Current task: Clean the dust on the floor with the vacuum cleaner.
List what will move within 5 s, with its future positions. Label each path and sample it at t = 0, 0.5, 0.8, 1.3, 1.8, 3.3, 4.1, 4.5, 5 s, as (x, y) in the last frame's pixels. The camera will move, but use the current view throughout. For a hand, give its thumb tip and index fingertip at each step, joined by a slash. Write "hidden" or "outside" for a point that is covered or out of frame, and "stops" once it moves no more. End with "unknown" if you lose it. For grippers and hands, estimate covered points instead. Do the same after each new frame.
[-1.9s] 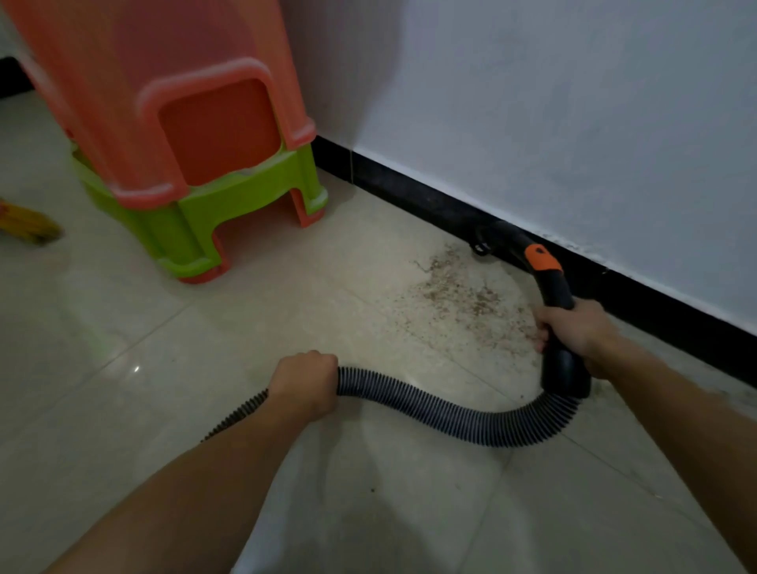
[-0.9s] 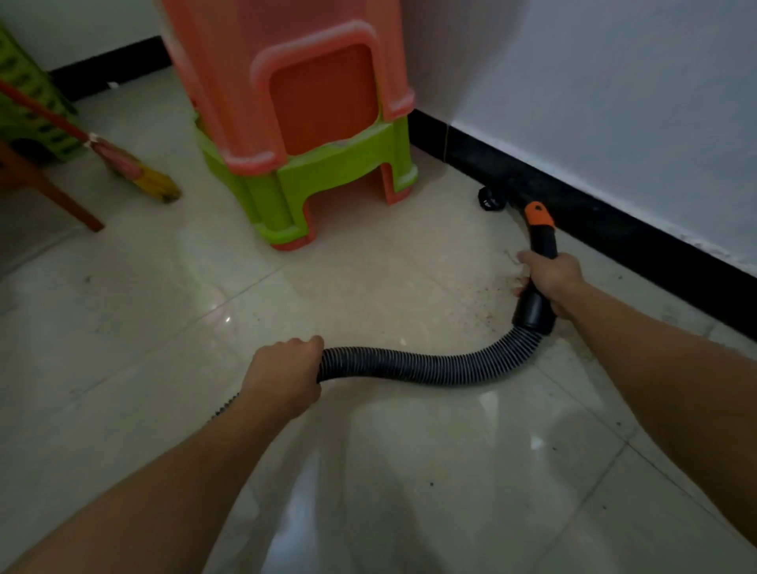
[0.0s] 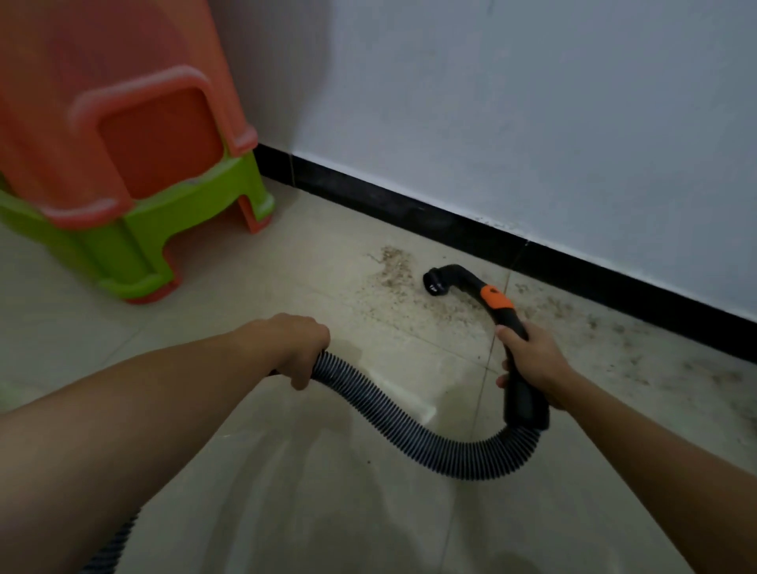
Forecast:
black ribbed vacuum hose with orange-trimmed handle and nozzle: (487, 458) (452, 404) (430, 386) (451, 399) (488, 442) (486, 486) (464, 466) (406, 439) (443, 443)
left hand: (296, 385)/(310, 362) (271, 365)/(282, 339) (254, 372)/(263, 344) (275, 376)/(284, 351) (302, 391)/(314, 368) (273, 404)/(281, 377) (255, 415)/(260, 383) (192, 419)/(202, 383) (223, 427)/(232, 394)
right hand: (494, 329)/(498, 334) (469, 302)/(477, 301) (433, 282)/(442, 279) (456, 299)/(467, 292) (484, 332)/(489, 315) (475, 363)/(476, 337) (435, 353)/(435, 324) (389, 331)/(394, 309) (417, 333)/(416, 310)

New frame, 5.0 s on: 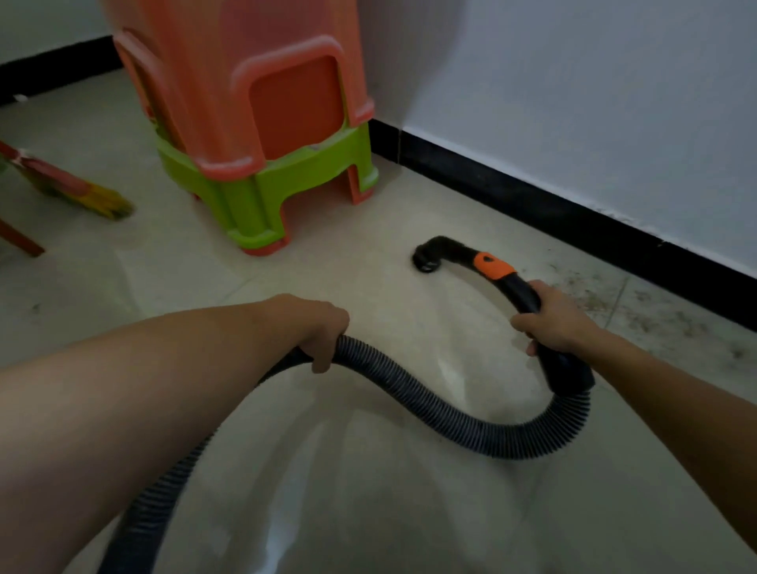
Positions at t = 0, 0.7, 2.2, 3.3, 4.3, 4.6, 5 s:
black ribbed vacuum hose with orange-trimmed handle and nozzle: (530, 440) (709, 527) (718, 554) (608, 467) outside outside outside
left hand: (317, 371)/(327, 344) (461, 342)/(473, 325) (471, 355)/(489, 341) (422, 334)/(437, 321) (447, 369)/(458, 353) (452, 379)/(462, 358) (441, 355)/(456, 329)
right hand: (514, 321)/(517, 298) outside (728, 419)/(741, 400) (615, 349)/(626, 331) (745, 468)/(746, 444) (726, 481)/(730, 454) (678, 430)/(696, 411)

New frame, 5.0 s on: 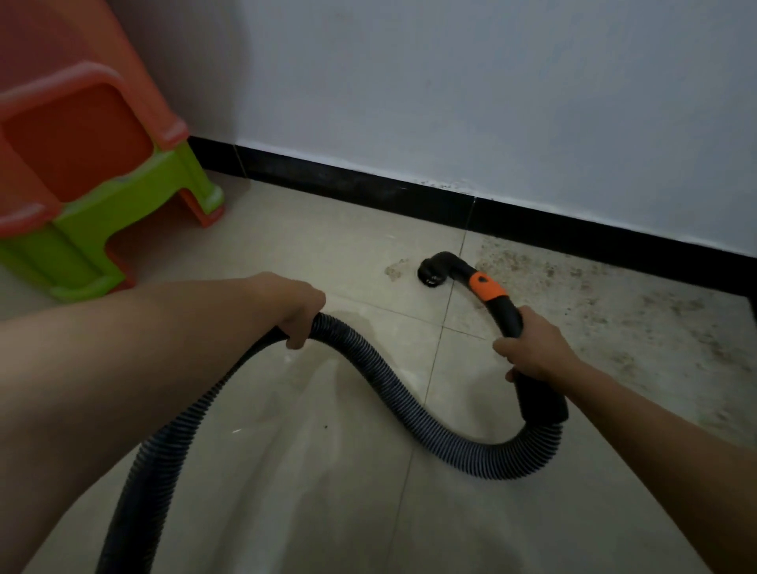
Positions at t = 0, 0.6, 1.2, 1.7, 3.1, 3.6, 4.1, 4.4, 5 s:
black ribbed vacuum hose with orange-trimmed handle and nozzle: (503, 462) (471, 428) (501, 457) (593, 445) (562, 422) (586, 476) (539, 443) (555, 456) (606, 484)
left hand: (291, 349)/(302, 320) (260, 342)/(271, 318) (276, 347)/(290, 324) (380, 310)/(395, 294) (339, 326)/(355, 310) (368, 323)/(386, 311) (327, 325)/(343, 313) (341, 335)/(358, 320) (361, 332)/(377, 318)
right hand: (495, 345)/(505, 326) (458, 320)/(463, 301) (475, 346)/(477, 321) (621, 339)/(635, 327) (585, 328)/(601, 320) (605, 366)/(619, 354) (543, 330)/(554, 315) (556, 340)/(565, 324) (611, 364)/(624, 351)

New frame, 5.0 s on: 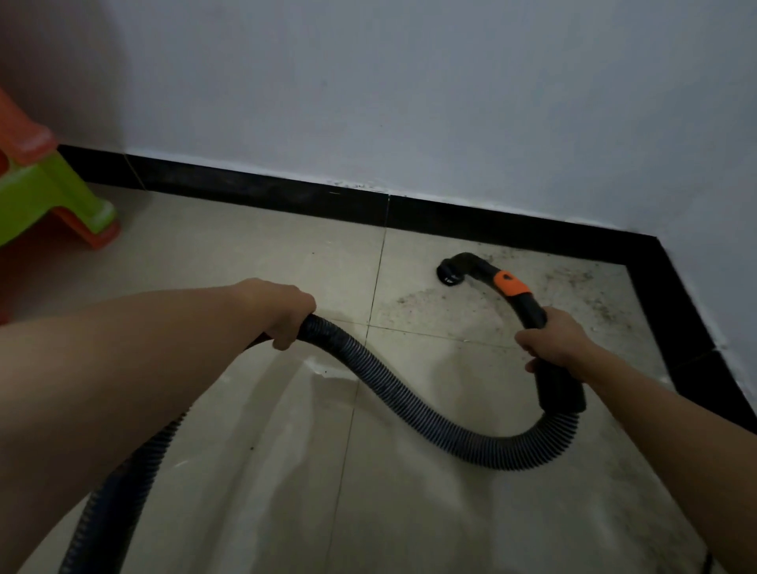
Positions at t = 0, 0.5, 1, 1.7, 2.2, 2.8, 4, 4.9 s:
black ribbed vacuum hose with orange-trimmed handle and nozzle: (518, 452) (584, 541) (517, 479) (521, 497) (531, 510) outside (520, 419) (562, 450)
left hand: (278, 344)/(295, 327) (298, 361)/(318, 341) (274, 344)/(293, 322) (264, 367)/(281, 332) (248, 372)/(265, 342) (339, 346)/(356, 329) (294, 300)/(304, 282) (321, 308)/(337, 289)
right hand: (517, 341)/(528, 327) (554, 396)/(548, 380) (514, 360)/(521, 346) (500, 370)/(502, 352) (491, 379)/(487, 361) (645, 428)/(642, 414) (545, 316)/(554, 310) (577, 344)/(584, 340)

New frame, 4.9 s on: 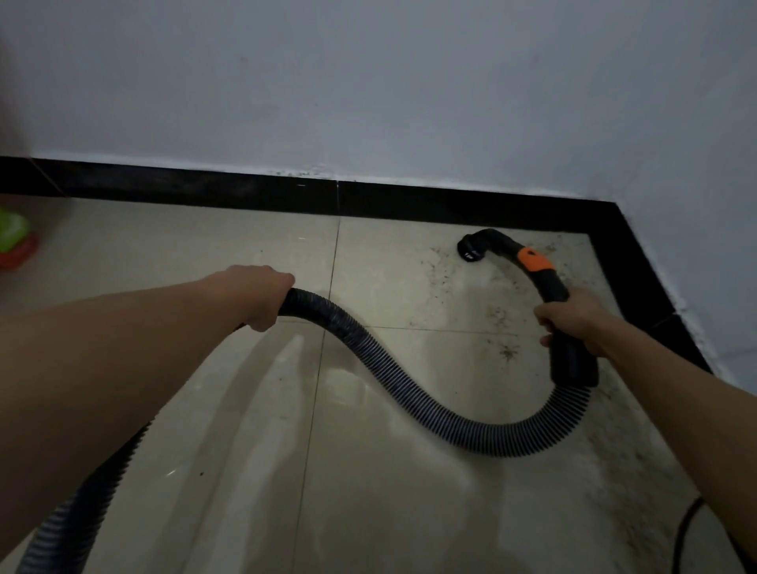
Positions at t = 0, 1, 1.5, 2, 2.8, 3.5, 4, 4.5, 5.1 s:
black ribbed vacuum hose with orange-trimmed handle and nozzle: (526, 438) (539, 480) (590, 527) (573, 538) (437, 420) (427, 419) outside outside (713, 372)
left hand: (262, 314)/(281, 291) (275, 325)/(302, 306) (278, 346)/(305, 326) (261, 360)/(282, 331) (150, 349)/(165, 321) (139, 424)/(145, 404) outside/(158, 564) outside (191, 490)/(225, 435)
right hand: (538, 324)/(546, 317) (527, 342)/(531, 331) (567, 373)/(570, 361) (546, 378)/(552, 363) (438, 288)/(448, 275) (375, 307)/(374, 290) (415, 454)/(417, 423) (344, 478)/(347, 445) (617, 316)/(633, 297)

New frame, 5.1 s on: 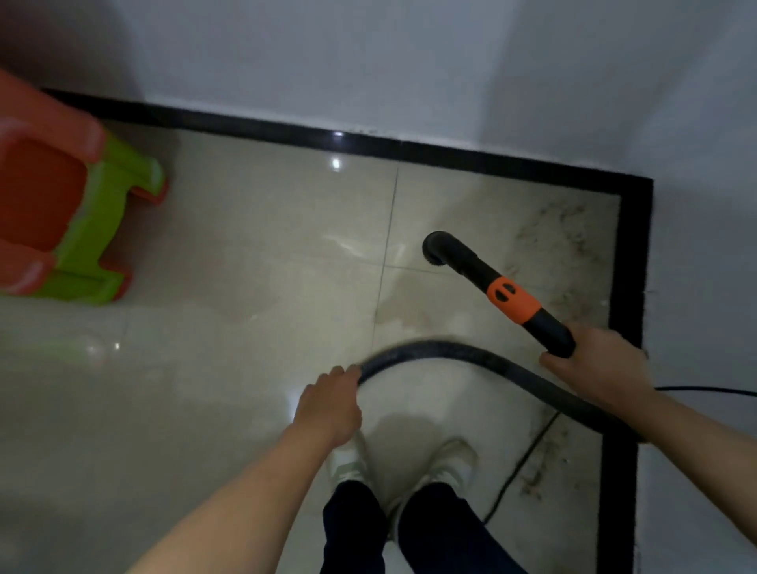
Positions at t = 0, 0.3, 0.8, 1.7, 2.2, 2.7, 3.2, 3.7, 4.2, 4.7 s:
black ribbed vacuum hose with orange-trimmed handle and nozzle: (556, 398) (576, 367) (571, 377) (450, 322) (508, 334) (538, 275) (524, 265) (553, 255) (570, 261) (489, 273)
left hand: (355, 399)/(359, 375) (458, 300)/(458, 334) (504, 202)/(488, 213) (499, 218)/(501, 208) (525, 249)/(525, 248) (578, 202)/(565, 205) (556, 209)/(547, 209) (513, 192)/(510, 181) (472, 205)/(484, 195) (442, 203)/(452, 193)
right hand: (543, 355)/(557, 346) (576, 388)/(589, 372) (569, 435)/(564, 389) (445, 420)/(461, 425) (511, 326)/(567, 324) (522, 263)/(546, 263) (517, 257)/(530, 260) (548, 256)/(558, 257) (558, 261)/(571, 261) (480, 273)/(491, 268)

